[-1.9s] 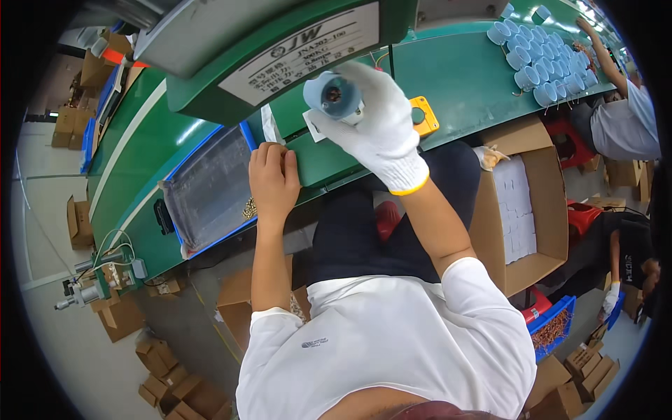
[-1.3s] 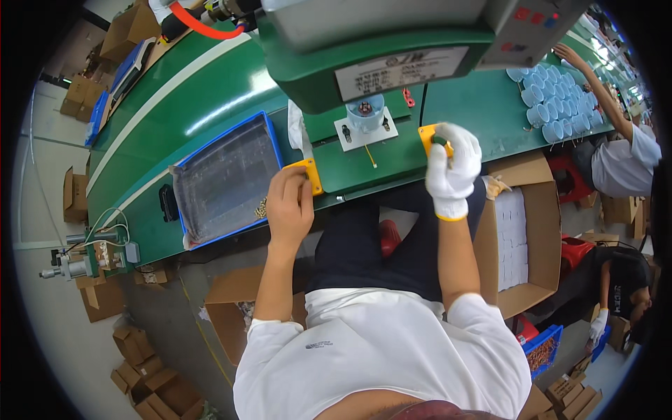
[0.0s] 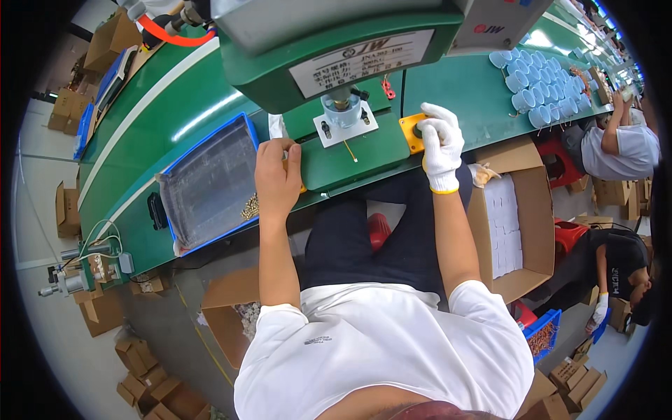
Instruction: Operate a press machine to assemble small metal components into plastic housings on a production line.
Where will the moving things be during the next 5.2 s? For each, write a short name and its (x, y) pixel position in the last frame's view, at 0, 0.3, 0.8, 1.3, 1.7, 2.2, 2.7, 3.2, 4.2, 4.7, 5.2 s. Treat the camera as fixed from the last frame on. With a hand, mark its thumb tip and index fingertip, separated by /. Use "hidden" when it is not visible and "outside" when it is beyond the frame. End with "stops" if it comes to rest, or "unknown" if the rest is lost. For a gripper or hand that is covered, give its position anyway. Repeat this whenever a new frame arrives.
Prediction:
light blue plastic housing: (341, 109) (341, 109) (341, 109) (341, 109) (341, 109) (341, 109) (341, 109) (341, 109) (341, 109) (381, 100) hidden
left hand: (297, 146)/(294, 146) (297, 148)/(292, 144) (319, 78)/(311, 67) (341, 101)/(335, 84) (343, 101)/(333, 93) (297, 154)/(290, 135) (289, 174)/(280, 175) (257, 179)/(251, 165) (270, 191)/(268, 186) stops
right hand: (425, 126)/(421, 123) (427, 127)/(424, 125) (432, 130)/(426, 126) (433, 126)/(427, 123) (426, 124)/(422, 124) (420, 127)/(419, 128) (420, 132)/(421, 131) (433, 135)/(428, 121) (432, 130)/(430, 115) (363, 97)/(378, 78) (399, 26)/(408, 23)

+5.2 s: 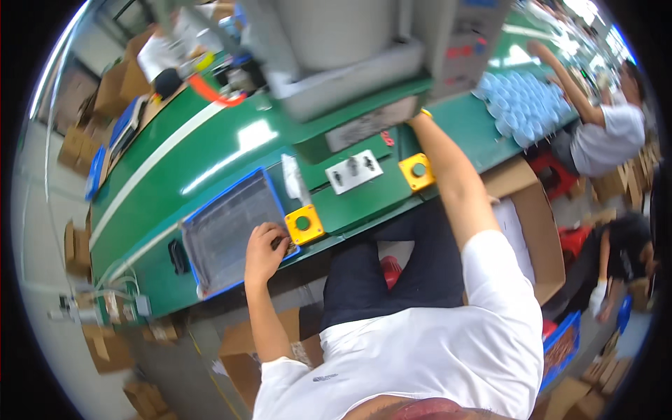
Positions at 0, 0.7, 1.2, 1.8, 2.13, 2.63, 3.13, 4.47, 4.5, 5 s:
light blue plastic housing: hidden hidden (386, 159) (355, 153) stops
left hand: (287, 240)/(286, 236) (290, 238)/(288, 234) (289, 239)/(287, 232) (292, 241)/(289, 235) (292, 237)/(290, 235) (308, 239)/(307, 236) (306, 222)/(305, 219) (343, 141)/(334, 138) (347, 142)/(338, 139) (356, 150)/(341, 144)
right hand: (391, 76)/(398, 71) (474, 85)/(477, 78) (380, 169)/(417, 130) (344, 164)/(362, 130) (347, 162)/(360, 137) (420, 173)/(419, 164) (428, 170)/(427, 159) (421, 166)/(421, 158) stops

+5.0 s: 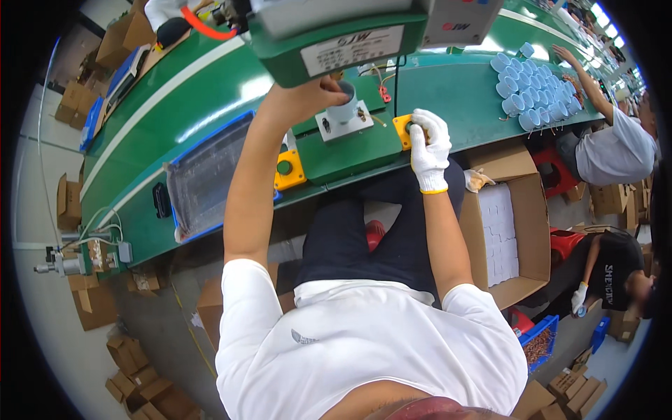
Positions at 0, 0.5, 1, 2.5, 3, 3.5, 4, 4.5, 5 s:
light blue plastic housing: hidden hidden hidden hidden hidden (481, 120) (343, 102) stops
left hand: (347, 98)/(332, 92) (294, 172)/(287, 167) (242, 201)/(242, 193) (302, 170)/(305, 164) (317, 165)/(318, 161) (315, 159)/(317, 156) (313, 161)/(316, 157) (306, 159)/(309, 153) (284, 170)/(287, 163)
right hand: (414, 127)/(415, 118) (420, 131)/(417, 125) (444, 126)/(427, 121) (418, 66)/(430, 55) (435, 59)/(440, 50) (472, 118)/(490, 111) (323, 120)/(350, 79) (323, 115)/(342, 82) (367, 121)/(382, 100)

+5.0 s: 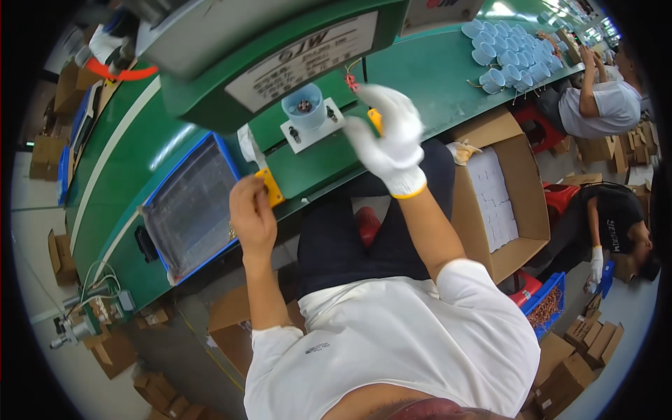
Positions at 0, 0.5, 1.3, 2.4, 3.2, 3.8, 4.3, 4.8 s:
left hand: (259, 190)/(261, 182) (249, 187)/(249, 181) (280, 167)/(273, 166) (287, 117)/(283, 105) (237, 201)/(232, 189) (247, 212)/(244, 209) (250, 189)/(247, 185) (267, 171)/(263, 172)
right hand: (340, 121)/(354, 95) (399, 111)/(400, 99) (397, 111)/(400, 100) (396, 112)/(396, 104) (399, 116)/(395, 110) (403, 112)/(395, 106) (314, 134)/(346, 71) (394, 25)/(403, 19)

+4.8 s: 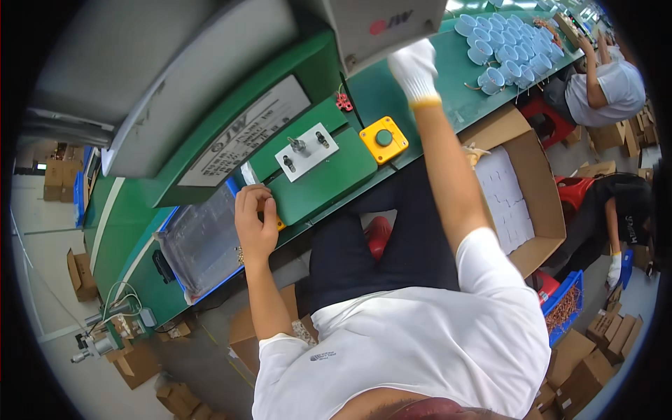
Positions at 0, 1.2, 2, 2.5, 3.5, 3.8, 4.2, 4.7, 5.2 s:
left hand: (274, 193)/(271, 193) (280, 192)/(277, 190) (276, 223)/(272, 219) (263, 189)/(270, 188) (281, 178)/(277, 178) (291, 134)/(282, 124) (309, 128)/(300, 101) (302, 144)/(294, 121) (281, 209)/(274, 208)
right hand: (392, 34)/(401, 26) (286, 151)/(302, 109) (394, 141)/(397, 129) (426, 118)/(415, 106) (403, 126)/(398, 118) (402, 124)/(398, 119) (405, 124)/(400, 119) (405, 124)/(400, 119) (399, 132)/(395, 131)

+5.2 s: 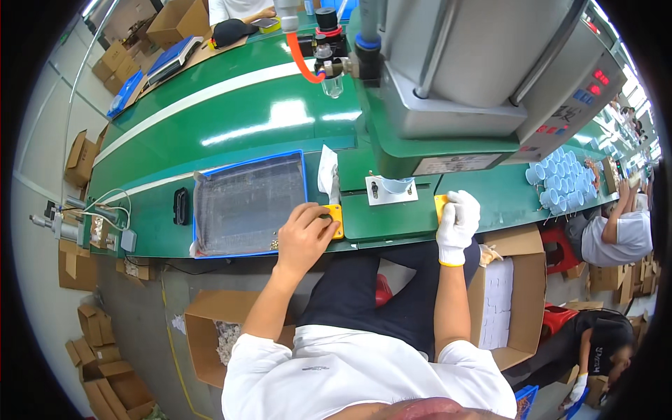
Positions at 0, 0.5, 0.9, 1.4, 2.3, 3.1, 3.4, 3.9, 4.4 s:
light blue plastic housing: hidden hidden hidden hidden hidden (536, 158) (426, 198) (397, 170) (398, 170)
left hand: (334, 223)/(329, 219) (295, 224)/(295, 215) (299, 236)/(298, 230) (292, 224)/(290, 220) (345, 208)/(347, 202) stops
right hand: (450, 207)/(448, 205) (458, 207)/(454, 198) (457, 205)/(454, 197) (394, 184)/(427, 150) (517, 143)/(526, 138) (537, 160)/(547, 150) (428, 194)/(450, 172) (380, 185)/(408, 151) (381, 177)/(410, 144)

